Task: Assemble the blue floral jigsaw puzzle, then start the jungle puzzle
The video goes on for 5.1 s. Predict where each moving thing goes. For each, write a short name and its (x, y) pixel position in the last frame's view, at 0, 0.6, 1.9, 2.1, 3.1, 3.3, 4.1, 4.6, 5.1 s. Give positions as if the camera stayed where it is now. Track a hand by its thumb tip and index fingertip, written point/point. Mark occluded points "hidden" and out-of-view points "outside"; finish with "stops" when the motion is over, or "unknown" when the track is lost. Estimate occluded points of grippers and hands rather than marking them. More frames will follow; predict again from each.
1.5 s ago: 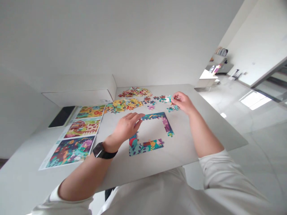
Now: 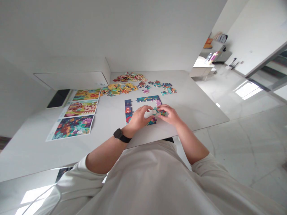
white rabbit puzzle piece: (155, 112) (160, 108) (155, 113) (154, 115) (153, 121) stops
L-shaped floral puzzle section with fox: (128, 119) (129, 120) (120, 121) (121, 121) (123, 128) stops
left hand: (152, 116)/(152, 110) (152, 124)/(155, 116) (142, 126)/(148, 119) (142, 126)/(147, 118) (142, 125)/(146, 118) (137, 113)/(140, 108) (125, 99)/(127, 106) (123, 100)/(126, 102) (129, 104)/(130, 101)
right hand: (157, 116)/(157, 112) (162, 112)/(162, 105) (158, 117)/(157, 113) (156, 119)/(156, 115) (155, 125)/(153, 120) (155, 124)/(154, 120) (161, 111)/(159, 114) (172, 90)/(169, 89) (171, 93)/(170, 91)

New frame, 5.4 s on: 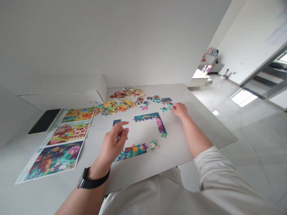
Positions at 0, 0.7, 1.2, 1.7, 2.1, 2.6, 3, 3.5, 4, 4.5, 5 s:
teal and orange corner puzzle piece: hidden (171, 106) (172, 105) (175, 108) (175, 108) (168, 104) (167, 105) (166, 106) (168, 103) (162, 107) (163, 130)
left hand: (127, 130)/(128, 124) (129, 131)/(129, 124) (131, 127)/(132, 120) (145, 101)/(146, 99) (150, 106)/(151, 103) (163, 109)/(164, 108) (164, 109)/(166, 109) (163, 109)/(165, 105) (166, 106)/(167, 102) (160, 110)/(156, 108) (161, 134)/(155, 130)
right hand: (172, 108)/(172, 106) (170, 108)/(170, 105) (168, 106)/(170, 104) (180, 101)/(177, 101) (173, 111)/(173, 107) (168, 109)/(167, 106) (167, 109)/(168, 106) (166, 110)/(167, 108) (169, 107)/(169, 104) (161, 108)/(165, 110) (164, 135)/(164, 122)

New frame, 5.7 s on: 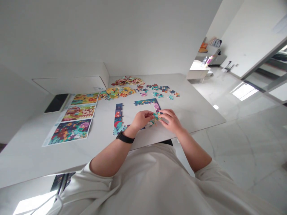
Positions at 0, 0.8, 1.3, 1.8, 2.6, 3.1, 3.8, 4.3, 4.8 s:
L-shaped floral puzzle section with fox: (118, 128) (118, 128) (118, 128) (118, 128) (118, 128) (118, 123) (118, 122) (119, 128) (119, 128)
left hand: (155, 117)/(154, 116) (150, 126)/(155, 123) (154, 125)/(160, 124) (155, 124)/(161, 124) (149, 119)/(153, 113) (135, 131)/(138, 126) (136, 128)/(139, 124) (129, 98)/(130, 105) (129, 77)/(129, 82)
right hand: (161, 120)/(157, 118) (162, 124)/(159, 124) (164, 123)/(162, 122) (166, 123)/(163, 121) (165, 123)/(162, 121) (165, 122)/(162, 122) (165, 121)/(162, 117) (162, 104)/(159, 103) (158, 79)/(157, 80)

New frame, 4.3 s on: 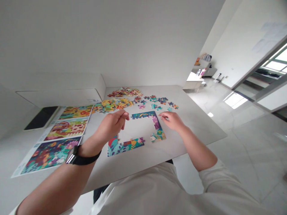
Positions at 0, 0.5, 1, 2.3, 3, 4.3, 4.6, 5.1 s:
purple and teal edge puzzle piece: hidden hidden (163, 100) (159, 101) (156, 93) (137, 119) (142, 113) (149, 135)
left hand: (127, 115)/(127, 121) (128, 92)/(128, 96) (124, 94)/(125, 96) (128, 98)/(129, 97) (128, 98)/(129, 97) (135, 123)/(131, 118) (135, 124)/(134, 121) (140, 140)/(142, 134)
right hand: (162, 118)/(158, 117) (157, 92)/(156, 93) (160, 112)/(159, 109) (157, 104)/(157, 101) (156, 96)/(158, 91) (139, 123)/(137, 120) (144, 120)/(141, 117) (151, 138)/(148, 137)

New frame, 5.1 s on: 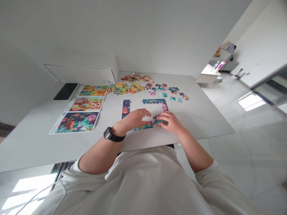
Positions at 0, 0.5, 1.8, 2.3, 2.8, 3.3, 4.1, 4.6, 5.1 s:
L-shaped floral puzzle section with fox: (126, 115) (125, 116) (125, 116) (126, 128) (126, 128) (127, 128) stops
purple and teal edge puzzle piece: (157, 119) (153, 123) (154, 124) (152, 124) stops
left hand: (149, 122)/(151, 118) (144, 127)/(149, 121) (143, 125)/(148, 121) (131, 124)/(130, 118) (131, 125)/(130, 120) (140, 123)/(137, 119) (145, 122)/(143, 118) (145, 122)/(144, 119) (146, 113)/(145, 115)
right hand: (159, 122)/(156, 121) (157, 126)/(155, 125) (158, 124)/(156, 123) (159, 121)/(161, 121) (158, 122)/(160, 122) (160, 118)/(160, 119) (171, 109)/(169, 110) (173, 88)/(173, 90) (168, 69)/(168, 70)

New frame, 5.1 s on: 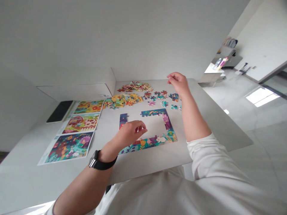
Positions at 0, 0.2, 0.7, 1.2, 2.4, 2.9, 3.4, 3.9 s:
left hand: (146, 130)/(144, 131) (142, 115)/(141, 119) (142, 94)/(136, 99) (130, 78)/(129, 87) (124, 76)/(121, 79) (125, 76)/(122, 80) (124, 76)/(121, 80) (115, 70)/(114, 75)
right hand: (167, 77)/(167, 78) (167, 78)/(167, 80) (164, 91)/(162, 90) (162, 100)/(160, 98) (170, 103)/(169, 101) (165, 99)/(164, 99) (164, 99)/(164, 99) (149, 100)/(146, 97)

